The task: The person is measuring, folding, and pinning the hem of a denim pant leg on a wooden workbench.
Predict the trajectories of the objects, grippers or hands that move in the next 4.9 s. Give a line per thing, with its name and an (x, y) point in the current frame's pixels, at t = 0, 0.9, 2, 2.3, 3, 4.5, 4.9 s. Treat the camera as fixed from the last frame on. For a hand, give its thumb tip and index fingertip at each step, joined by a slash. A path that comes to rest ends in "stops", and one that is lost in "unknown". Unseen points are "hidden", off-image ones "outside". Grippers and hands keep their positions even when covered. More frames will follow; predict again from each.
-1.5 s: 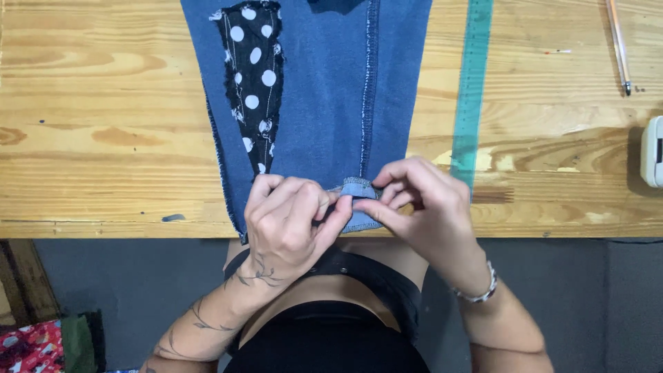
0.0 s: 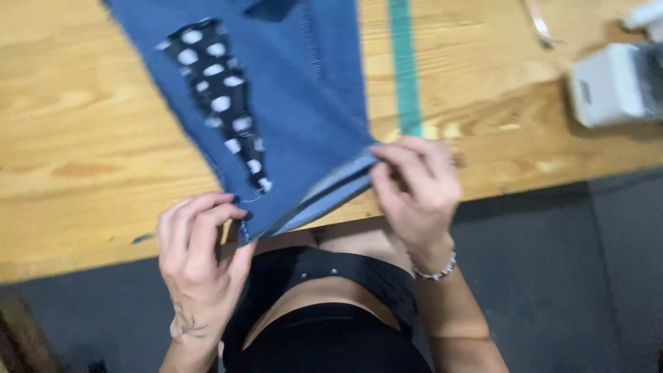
blue denim pants with polka-dot patch: (271, 109) (250, 124) (255, 113) (251, 111) (247, 112) (245, 122) (247, 125)
left hand: (249, 220)/(239, 213) (201, 231)/(190, 223) (203, 223)/(189, 204) (163, 196)/(142, 190) (143, 209)/(155, 228) (188, 212)/(191, 213) (236, 237)/(213, 214)
right hand: (383, 153)/(376, 148) (340, 175)/(335, 171) (352, 156)/(344, 166) (358, 159)/(345, 156) (360, 162)/(354, 183) (333, 172)/(334, 185) (336, 180)/(332, 191)

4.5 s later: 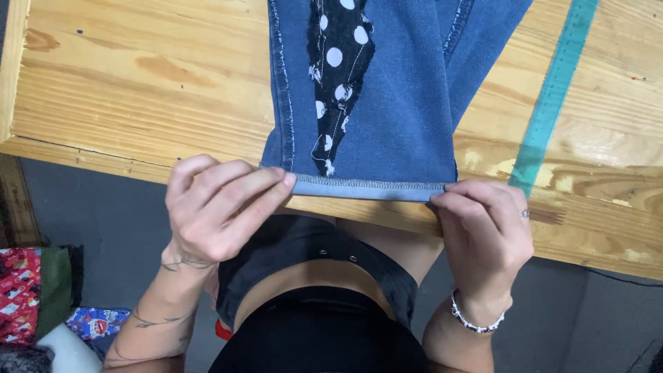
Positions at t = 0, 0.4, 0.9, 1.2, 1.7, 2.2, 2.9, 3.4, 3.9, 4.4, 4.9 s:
teal plastic ruler: (554, 88) (554, 88) (554, 88) (554, 88) (554, 88) (554, 88) (609, 129) (402, 95) (395, 98) (394, 95) (415, 99)
left hand: (288, 175)/(291, 179) (324, 220)/(312, 187) (366, 219)/(378, 192) (356, 222)/(363, 205) (360, 225)/(361, 207) (370, 229)/(372, 203) (353, 224)/(368, 203) (364, 215)/(371, 205) (354, 217)/(369, 206) (350, 218)/(371, 200) (350, 218)/(371, 201)
right hand: (441, 186)/(436, 201) (440, 195)/(432, 206) (438, 207)/(430, 206) (434, 205)/(429, 207) (416, 216)/(412, 197) (443, 212)/(447, 206) (586, 175)/(617, 164) (390, 135)/(414, 105) (388, 130)/(413, 102) (383, 133)/(409, 107) (405, 131)/(423, 99)

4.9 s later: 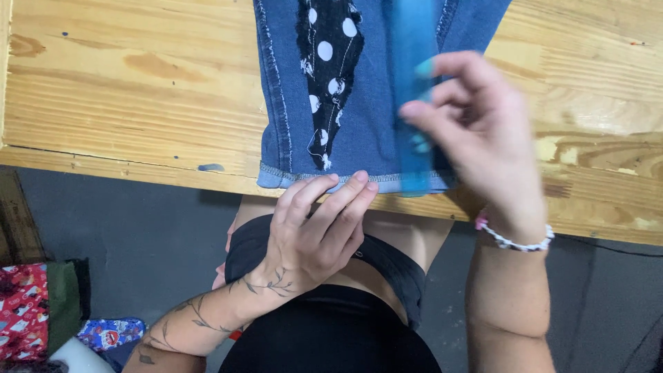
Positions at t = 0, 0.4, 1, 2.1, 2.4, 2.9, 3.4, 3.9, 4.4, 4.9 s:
blue denim pants with polka-dot patch: (367, 93) (367, 93) (367, 93) (367, 93) (367, 93) (374, 78) (378, 81) stops
teal plastic ruler: (413, 67) (557, 110) (570, 81) stops
orange-headed sewing pin: (637, 44) (637, 44) hidden (389, 188) (390, 187) (393, 185) (383, 192) (374, 189) (379, 187) (423, 173)
left hand: (353, 204)/(373, 186) (353, 210)/(378, 187) (353, 211)/(382, 188) (360, 203)/(359, 194) (360, 207)/(358, 195) (360, 176)/(360, 182) (379, 195)/(371, 196) (383, 199)/(373, 199) (374, 194)/(376, 193) (369, 204)/(365, 194)
right hand: (403, 112)/(419, 77) (535, 168)/(561, 148) (619, 55)/(636, 53) (403, 188)/(399, 180) (403, 190)/(402, 192) (409, 185)/(411, 193) (392, 190)/(397, 196) (381, 187)/(387, 186) (388, 183)/(395, 189) (383, 218)/(414, 171)

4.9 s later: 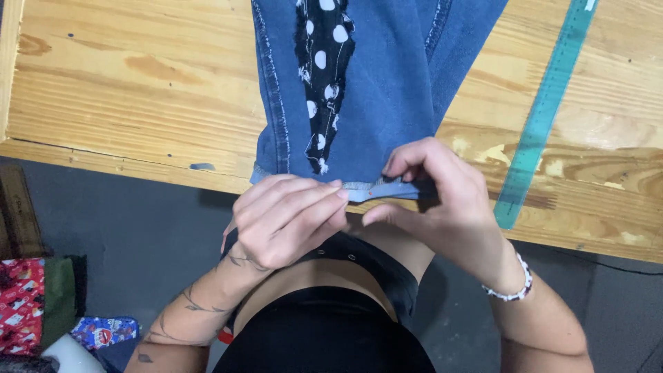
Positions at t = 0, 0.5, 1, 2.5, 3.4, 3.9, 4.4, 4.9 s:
teal plastic ruler: (547, 102) (547, 102) (547, 102) (547, 102) (547, 102) (547, 102) (442, 90) (269, 72)
left hand: (347, 207)/(344, 198) (331, 185)/(334, 184) (312, 184)/(310, 179) (321, 188)/(330, 183) (330, 186)/(347, 179) (300, 199)/(311, 182) (289, 189)/(285, 184) (278, 169)/(285, 174)
right hand: (363, 222)/(395, 177) (430, 172)/(436, 183) (421, 169)/(422, 168) (380, 218)/(367, 197) (398, 178)/(396, 184) (524, 155)/(570, 120) unknown

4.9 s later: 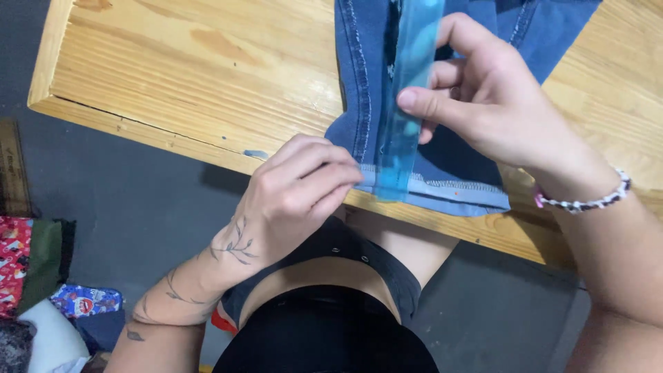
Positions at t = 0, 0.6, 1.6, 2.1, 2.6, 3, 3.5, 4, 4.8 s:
teal plastic ruler: (412, 78) (394, 54) (394, 71) (399, 72) (393, 76) (393, 76) (392, 77) (392, 77) (526, 93)
left hand: (351, 169)/(358, 176) (352, 190)/(354, 170) (355, 195)/(360, 187) (361, 205)/(365, 190) (363, 199)/(360, 193) (363, 197)/(359, 193) (363, 202)/(361, 190) (363, 202)/(363, 189) (369, 194)/(362, 195)
right hand: (402, 102)/(415, 67) (380, 109)/(392, 78) (379, 110)/(386, 77) (382, 108)/(387, 76) (375, 120)/(387, 83) (374, 121)/(388, 85) (373, 122)/(387, 86) (373, 119)/(389, 85) (520, 134)/(522, 97)

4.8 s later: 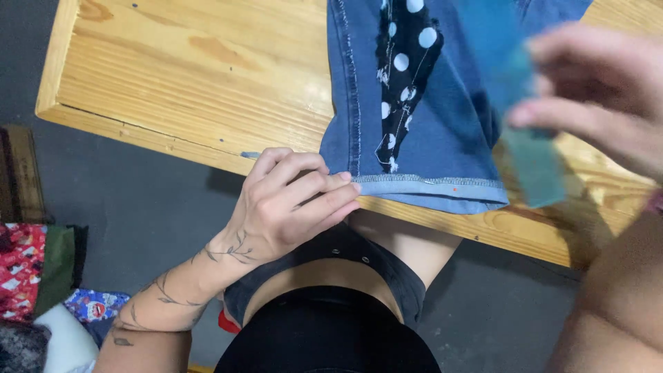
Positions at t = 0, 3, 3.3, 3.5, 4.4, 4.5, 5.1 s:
blue denim pants with polka-dot patch: (425, 98) outside outside outside (451, 15) (451, 17) (440, 25)
teal plastic ruler: (510, 83) (599, 129) stops
sewing pin: hidden hidden outside (619, 123) (369, 178) (370, 181) (373, 183)
right hand: (513, 127)/(514, 90) outside outside outside (375, 190)/(377, 182) (378, 194)/(385, 190) (381, 191)/(387, 194)

